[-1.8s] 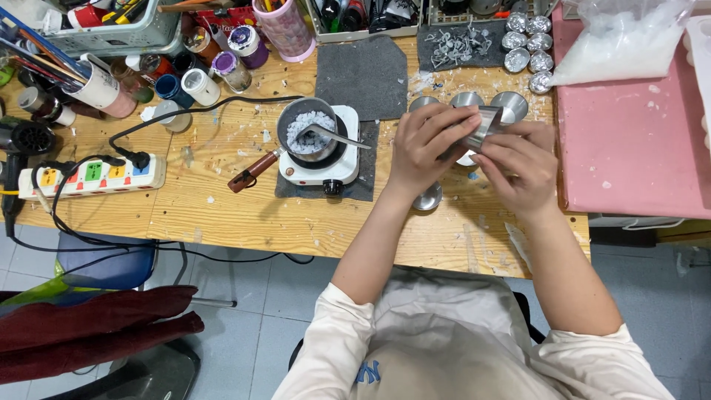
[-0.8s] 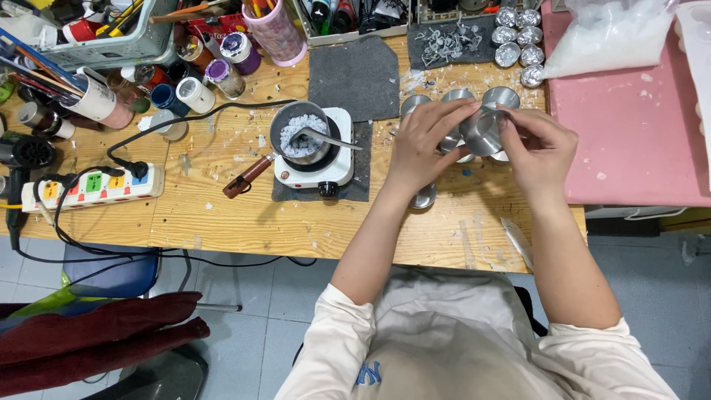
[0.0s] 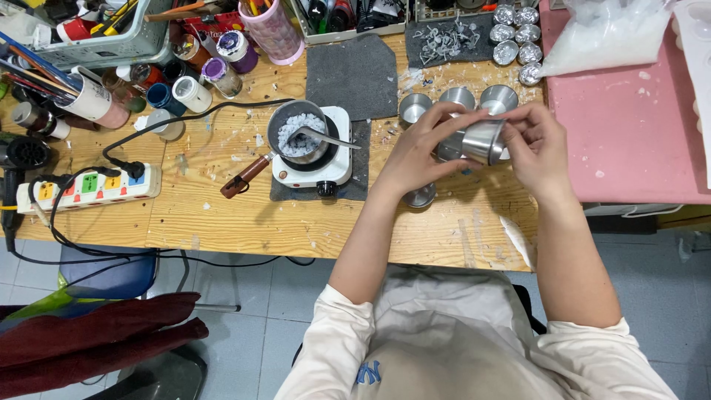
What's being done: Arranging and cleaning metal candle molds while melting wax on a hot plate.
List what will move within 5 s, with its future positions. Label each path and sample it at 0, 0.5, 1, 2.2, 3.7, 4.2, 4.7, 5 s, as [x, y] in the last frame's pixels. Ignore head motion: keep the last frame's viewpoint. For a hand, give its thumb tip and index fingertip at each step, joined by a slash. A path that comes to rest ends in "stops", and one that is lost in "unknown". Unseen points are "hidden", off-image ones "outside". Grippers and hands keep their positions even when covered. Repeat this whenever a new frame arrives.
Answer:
metal candle mold cup: [454, 146] [454, 146] [454, 146] [454, 146] [440, 136] [457, 138] [445, 142] [445, 142]
metal candle mold cup: [485, 141] [588, 83] [538, 98] hidden [522, 99] stops
metal candle mold cup: [453, 146] [438, 94] [453, 106] [400, 101] stops
metal candle mold cup: hidden [418, 113] [430, 124] [393, 123] stops
left hand: [475, 172]/[483, 114] [450, 125]/[422, 79] [461, 135]/[442, 89] [408, 117]/[383, 101] [412, 114]/[385, 96] stops
right hand: [504, 126]/[504, 118] [605, 86]/[609, 77] [557, 95]/[562, 93] [432, 118]/[431, 74] [431, 166]/[432, 123] [454, 164]/[460, 115] [435, 135]/[444, 99] [416, 131]/[419, 115]

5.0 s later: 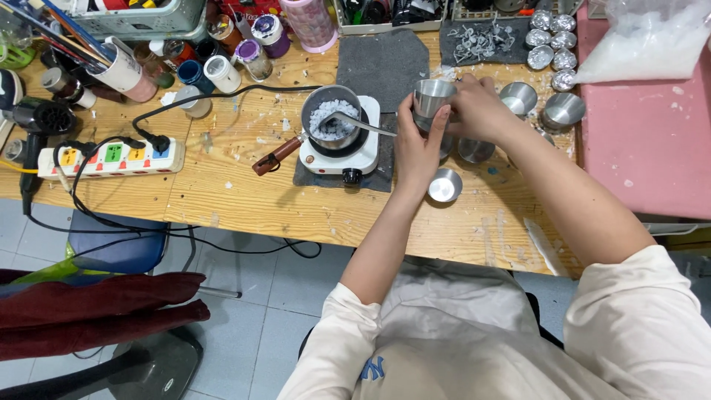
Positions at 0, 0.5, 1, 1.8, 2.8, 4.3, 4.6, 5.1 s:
metal candle mold cup: [518, 99] [518, 99] [518, 99] [518, 99] [505, 106] stops
metal candle mold cup: [543, 139] [543, 139] [543, 139] [543, 139] [543, 139] [504, 143] stops
metal candle mold cup: [563, 110] [563, 110] [563, 110] [563, 110] [563, 110] [563, 110] [562, 112] [542, 108]
left hand: [446, 112]/[415, 93] [448, 111]/[418, 92] [447, 113]/[417, 93] [449, 111]/[417, 94] [449, 113]/[419, 94] [457, 118]/[428, 96] stops
right hand: [444, 133]/[449, 117] [449, 126]/[447, 116] [457, 117]/[467, 106] [468, 131]/[470, 122] [480, 117]/[477, 109] [504, 166]/[507, 152] [563, 139]/[576, 122] [541, 125]/[550, 116]

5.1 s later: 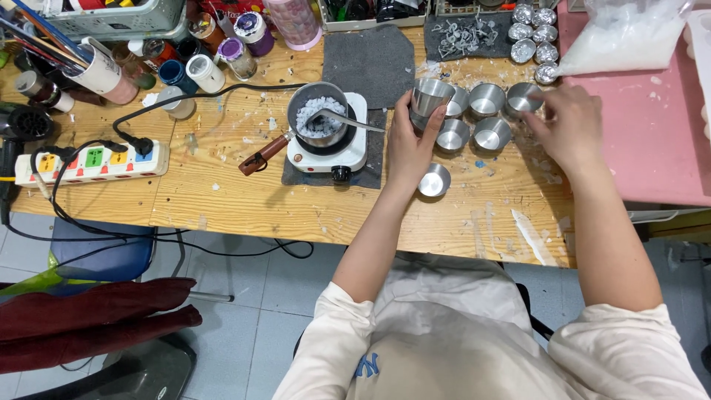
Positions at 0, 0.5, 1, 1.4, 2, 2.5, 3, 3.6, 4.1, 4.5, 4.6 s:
metal candle mold cup: [433, 180] [433, 180] [433, 180] [433, 180] [433, 180] [433, 180] [433, 180] [433, 180] [436, 184] [443, 174] [460, 175]
metal candle mold cup: [431, 94] [511, 122] [531, 137] stops
metal candle mold cup: [422, 116] [466, 139] [451, 124] [449, 125] [492, 153] [537, 152] [545, 149] [567, 143] [577, 144] [579, 105] [567, 97]
left hand: [443, 111]/[414, 91] [481, 149]/[474, 113] [469, 142]/[444, 94] [468, 142]/[444, 96] [506, 188]/[500, 125] [435, 151]/[419, 119] [453, 146]/[462, 131] [511, 134]/[529, 110] [453, 199]/[441, 169] [447, 198]/[438, 193] [461, 198]/[455, 192]
right hand: [523, 117]/[531, 108] [522, 154]/[529, 140] [525, 161]/[532, 152] [515, 159]/[524, 152] [488, 189]/[502, 149] [518, 171]/[535, 164] [522, 169]/[540, 162] [542, 159]/[562, 156] [550, 157]/[567, 160] [568, 129]/[574, 121] [557, 123]/[565, 115]

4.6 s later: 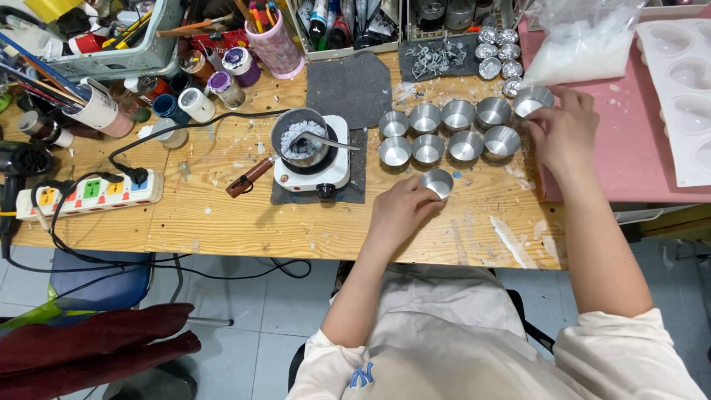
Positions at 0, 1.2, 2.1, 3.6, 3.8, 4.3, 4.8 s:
metal candle mold cup: [428, 149] [428, 149] [428, 149] [428, 149] [428, 149] [424, 151] [412, 152]
metal candle mold cup: [435, 183] [463, 184] stops
left hand: [440, 206]/[434, 200] [387, 144]/[386, 138] [387, 147]/[380, 136] [428, 132]/[420, 130] [422, 134]/[413, 137] [434, 177]/[425, 166] [411, 174]/[405, 167]

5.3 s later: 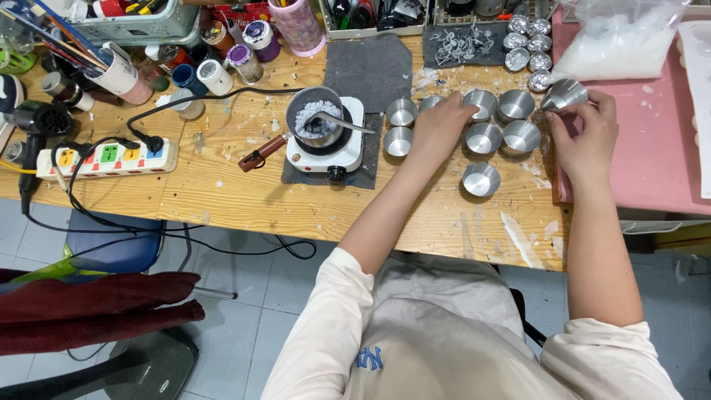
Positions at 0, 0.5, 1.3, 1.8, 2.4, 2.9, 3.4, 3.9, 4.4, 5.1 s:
metal candle mold cup: [483, 138] [483, 138] [478, 140] [471, 138] [467, 138] hidden hidden hidden hidden [462, 140]
metal candle mold cup: [515, 106] [515, 106] [515, 106] [515, 106] [515, 106] [515, 106] [515, 106] [517, 104] [509, 104] [501, 109]
metal candle mold cup: [520, 138] [520, 138] [520, 138] [520, 138] [520, 138] [520, 138] [505, 138] stops
metal candle mold cup: [563, 96] [565, 94] [565, 93] [565, 94] [564, 93] [564, 94] [566, 93] [561, 94] [546, 103] [538, 112]
left hand: [460, 119]/[472, 109] [452, 120]/[460, 114] [460, 152]/[460, 151] [460, 154]/[453, 152] [460, 158]/[453, 154] [477, 148]/[484, 136] [482, 148]/[486, 148] [495, 113]/[508, 109] [484, 111]/[487, 111] [468, 166]/[469, 147]
right hand: [552, 120]/[563, 115] [553, 119]/[563, 115] [552, 118]/[563, 114] [552, 119]/[563, 114] [551, 118]/[563, 115] [551, 119]/[562, 116] [552, 119]/[563, 114] [548, 120]/[560, 114] [535, 128]/[547, 119] [489, 211]/[493, 192]

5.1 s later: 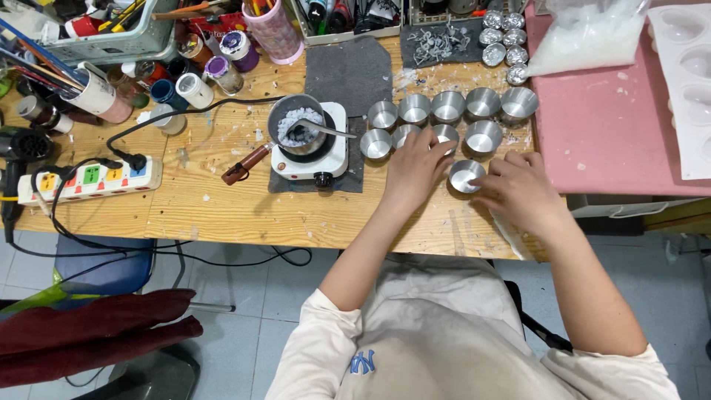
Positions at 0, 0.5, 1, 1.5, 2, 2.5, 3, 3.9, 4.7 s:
metal candle mold cup: [467, 177] [521, 154] [526, 138] [476, 152] [468, 166] [475, 171] [480, 167] [518, 139] hidden
left hand: [452, 162]/[451, 143] [451, 159]/[448, 154] [461, 162]/[449, 145] [460, 166]/[468, 135] [456, 186]/[464, 141] [462, 191]/[472, 155] [465, 189]/[473, 148] [388, 163]/[384, 147] [385, 163]/[385, 149]
right hand: [476, 205]/[478, 186] [520, 176]/[527, 169] [523, 161]/[529, 158] [477, 179]/[483, 170] [480, 162]/[485, 156] [485, 164]/[489, 153] [500, 160]/[499, 153] [495, 161]/[518, 151] [456, 144]/[466, 129]

